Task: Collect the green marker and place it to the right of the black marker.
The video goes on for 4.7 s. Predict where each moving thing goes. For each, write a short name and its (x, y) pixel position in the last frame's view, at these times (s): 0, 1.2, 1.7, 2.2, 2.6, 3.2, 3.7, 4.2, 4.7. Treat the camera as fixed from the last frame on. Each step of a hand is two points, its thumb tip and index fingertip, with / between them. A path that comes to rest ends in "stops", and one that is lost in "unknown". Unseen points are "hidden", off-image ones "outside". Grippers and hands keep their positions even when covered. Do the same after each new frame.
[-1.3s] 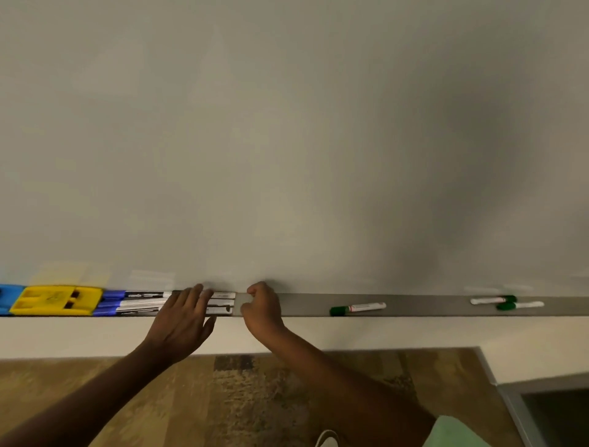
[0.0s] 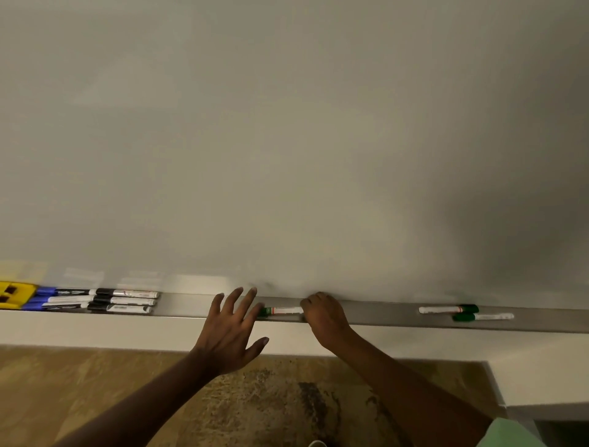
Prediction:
green-capped marker with orange band: (286, 312) (347, 271) (365, 276) (376, 284) (383, 287) (409, 300) (411, 292) (411, 287) (405, 285)
green-capped marker with orange band: (448, 309) (448, 309) (453, 309) (452, 310) (444, 310) (409, 288) (407, 289) (409, 286) (403, 283)
left hand: (268, 339)/(254, 314) (356, 281)/(358, 274) (371, 284)/(362, 280) (382, 292)/(369, 289) (385, 292)/(379, 296) (413, 303)/(410, 301) (414, 302)/(409, 298) (409, 294)/(412, 292) (406, 290)/(405, 287)
right hand: (315, 340)/(312, 327) (361, 291)/(358, 282) (426, 308)/(428, 312) (431, 303)/(425, 308) (422, 316)/(416, 322) (406, 324)/(402, 319) (423, 319)/(400, 310) (503, 323)/(495, 306) (492, 319)/(488, 307)

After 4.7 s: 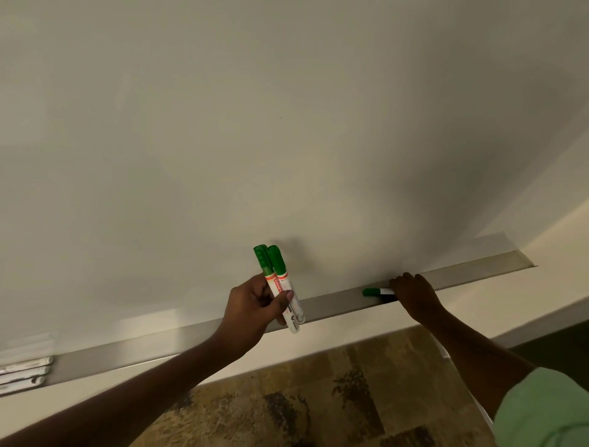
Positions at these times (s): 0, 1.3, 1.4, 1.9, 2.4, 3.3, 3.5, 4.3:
green-capped marker with orange band: (277, 288) (118, 336) (91, 345) (22, 363) (20, 386) (72, 369) (79, 370) (84, 369)
green-capped marker with orange band: (287, 284) (62, 350) (17, 363) outside outside (30, 373) (40, 371) (42, 368)
green-capped marker with black label: (387, 292) (122, 314) (96, 320) (29, 338) (9, 366) (75, 352) (80, 352) (84, 351)
left hand: (288, 291)/(287, 289) (137, 326)/(139, 324) (112, 332)/(118, 329) (39, 348)/(39, 349) outside/(8, 355) outside outside outside/(8, 388)
right hand: (397, 290)/(394, 280) (135, 318)/(113, 319) (95, 341)/(86, 328) (46, 370)/(20, 360) (24, 381)/(20, 377) (93, 356)/(94, 351) (95, 353)/(109, 347) (91, 358)/(126, 344)

